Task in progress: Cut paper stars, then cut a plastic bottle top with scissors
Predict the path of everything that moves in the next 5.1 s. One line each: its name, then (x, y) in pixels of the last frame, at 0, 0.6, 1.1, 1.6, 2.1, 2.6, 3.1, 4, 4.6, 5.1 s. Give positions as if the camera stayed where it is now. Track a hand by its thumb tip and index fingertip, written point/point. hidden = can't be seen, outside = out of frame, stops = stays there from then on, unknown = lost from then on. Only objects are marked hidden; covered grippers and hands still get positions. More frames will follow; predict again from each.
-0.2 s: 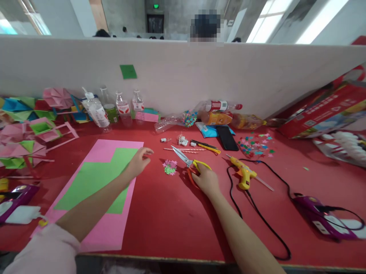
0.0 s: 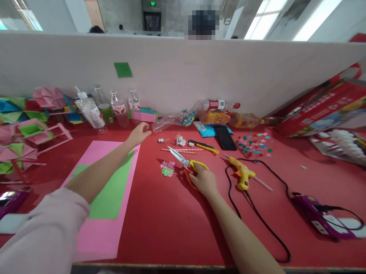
scissors with yellow and red handles: (188, 164) (187, 165) (196, 173) (178, 158) stops
yellow and black utility knife: (204, 146) (204, 146) (204, 146) (204, 146) (200, 144) (198, 157) (213, 172) (207, 174) (184, 178) (177, 177)
clear unlabeled plastic bottle with neck: (166, 123) (162, 121) (144, 147) (146, 153) (150, 154) (157, 166) (173, 177) (162, 191) (142, 166) (138, 158)
left hand: (150, 132)/(150, 128) (153, 133)/(149, 125) (127, 159)/(132, 161) (133, 164)/(134, 163) (133, 166)/(136, 162) (141, 179)/(141, 165) (146, 194)/(146, 168) (128, 179)/(129, 168) (136, 178)/(136, 169) (134, 168)/(136, 164)
right hand: (188, 169)/(189, 168) (185, 170)/(187, 165) (201, 175)/(202, 174) (185, 160)/(186, 157) (204, 149)/(202, 148) (188, 162)/(190, 155) (197, 168)/(203, 174) (189, 175)/(193, 177) (183, 179)/(184, 178) (172, 185)/(176, 179)

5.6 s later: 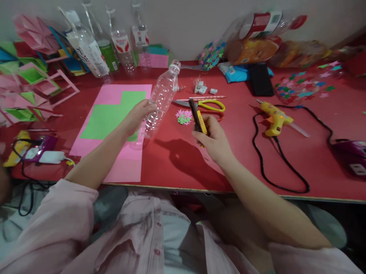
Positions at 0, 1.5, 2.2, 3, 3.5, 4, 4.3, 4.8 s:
yellow and black utility knife: (198, 121) (212, 136) (216, 137) (211, 131) (217, 123) (188, 132) (193, 116) (181, 120)
clear unlabeled plastic bottle with neck: (160, 101) (197, 128) (203, 125) (193, 127) (162, 108) (151, 115) (151, 121) (156, 116)
pale pink paper sheet: (124, 171) (106, 173) (104, 161) (95, 161) hidden hidden hidden hidden
left hand: (158, 105)/(158, 107) (134, 183)/(142, 154) (126, 158)/(137, 151) (147, 148)/(151, 133) (158, 123)/(155, 115) (148, 118)/(152, 116) (146, 123)/(148, 117) (153, 127)/(152, 118)
right hand: (191, 132)/(197, 124) (204, 122)/(207, 126) (211, 122)/(213, 129) (204, 119)/(207, 123) (208, 118)/(212, 117) (181, 133)/(180, 130) (187, 114)/(187, 110) (180, 120)/(180, 123)

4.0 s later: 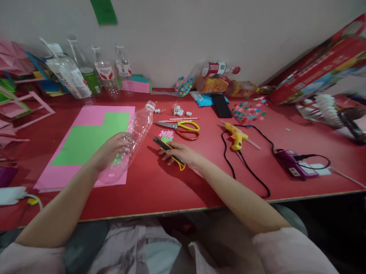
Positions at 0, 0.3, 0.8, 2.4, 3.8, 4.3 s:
yellow and black utility knife: (170, 151) (173, 137) (164, 143) (156, 146) (157, 149) (156, 150)
clear unlabeled plastic bottle with neck: (134, 137) (134, 142) (139, 137) hidden (141, 138) (142, 138)
left hand: (131, 140)/(135, 137) (129, 145)/(131, 138) (136, 149)/(135, 138) unknown
right hand: (163, 152)/(163, 149) (167, 134)/(168, 130) (161, 141)/(162, 144) (162, 148)/(157, 141) (163, 153)/(160, 152) (164, 154)/(161, 152)

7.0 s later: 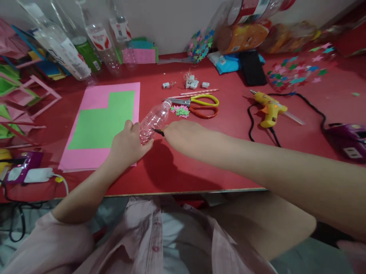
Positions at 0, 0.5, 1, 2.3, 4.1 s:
clear unlabeled plastic bottle with neck: (154, 121) (153, 120) (153, 120) (145, 114) (151, 120)
left hand: (149, 138)/(140, 128) (148, 136)/(139, 127) (149, 137)/(140, 128) (144, 132)/(133, 123) (151, 137)/(141, 126)

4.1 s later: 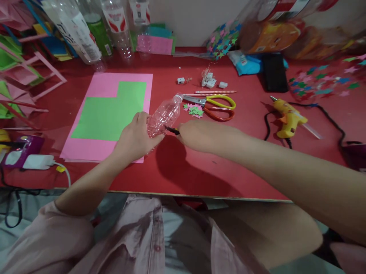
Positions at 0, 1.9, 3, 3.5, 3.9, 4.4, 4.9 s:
yellow and black utility knife: (174, 132) hidden (174, 132) (173, 129) (175, 126) (176, 124) (183, 121)
clear unlabeled plastic bottle with neck: (164, 116) (164, 115) (165, 116) (164, 114) (164, 113) (156, 110) (155, 114)
left hand: (162, 135)/(152, 122) (156, 137)/(151, 121) (157, 134)/(151, 115) (155, 127)/(147, 116) (159, 132)/(145, 123) (150, 123)/(143, 117) (146, 124)/(148, 114)

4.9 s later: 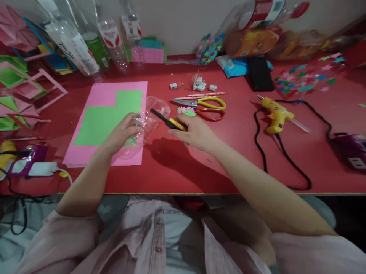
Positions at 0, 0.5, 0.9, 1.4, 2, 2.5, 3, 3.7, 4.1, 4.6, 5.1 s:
scissors with yellow and red handles: (199, 104) (199, 104) (199, 104) (199, 104) (199, 104) (199, 104) (199, 104) (199, 103) (203, 104) (212, 116) (196, 116)
yellow and black utility knife: (171, 122) (169, 106) (256, 70) (215, 110) (213, 117) (197, 119) (175, 103) (172, 89) stops
clear unlabeled plastic bottle with neck: (150, 118) (154, 121) (223, 87) (193, 112) (188, 118) (166, 120) (151, 113) (160, 119) (162, 120) (168, 121) (156, 113)
clear plastic bottle bottom half: hidden hidden (127, 144) (149, 166) (134, 210) hidden hidden hidden hidden hidden hidden
left hand: (142, 128)/(143, 119) (143, 133)/(150, 126) (133, 137)/(150, 123) (153, 162)/(165, 149) (150, 137)/(160, 139) (172, 132)/(162, 111) (152, 110)/(151, 104) (167, 130)/(158, 110) (160, 123)/(163, 111) (170, 135)/(163, 110) (166, 131)/(149, 99)
right hand: (171, 129)/(174, 128) (162, 127)/(163, 102) (205, 92)/(222, 76) (204, 103)/(206, 108) (196, 110)/(199, 112) (184, 118)/(186, 113) (181, 107)/(174, 103) (202, 106)/(205, 105) (215, 109)/(213, 104) (202, 129)/(217, 131) (188, 122)/(201, 125)

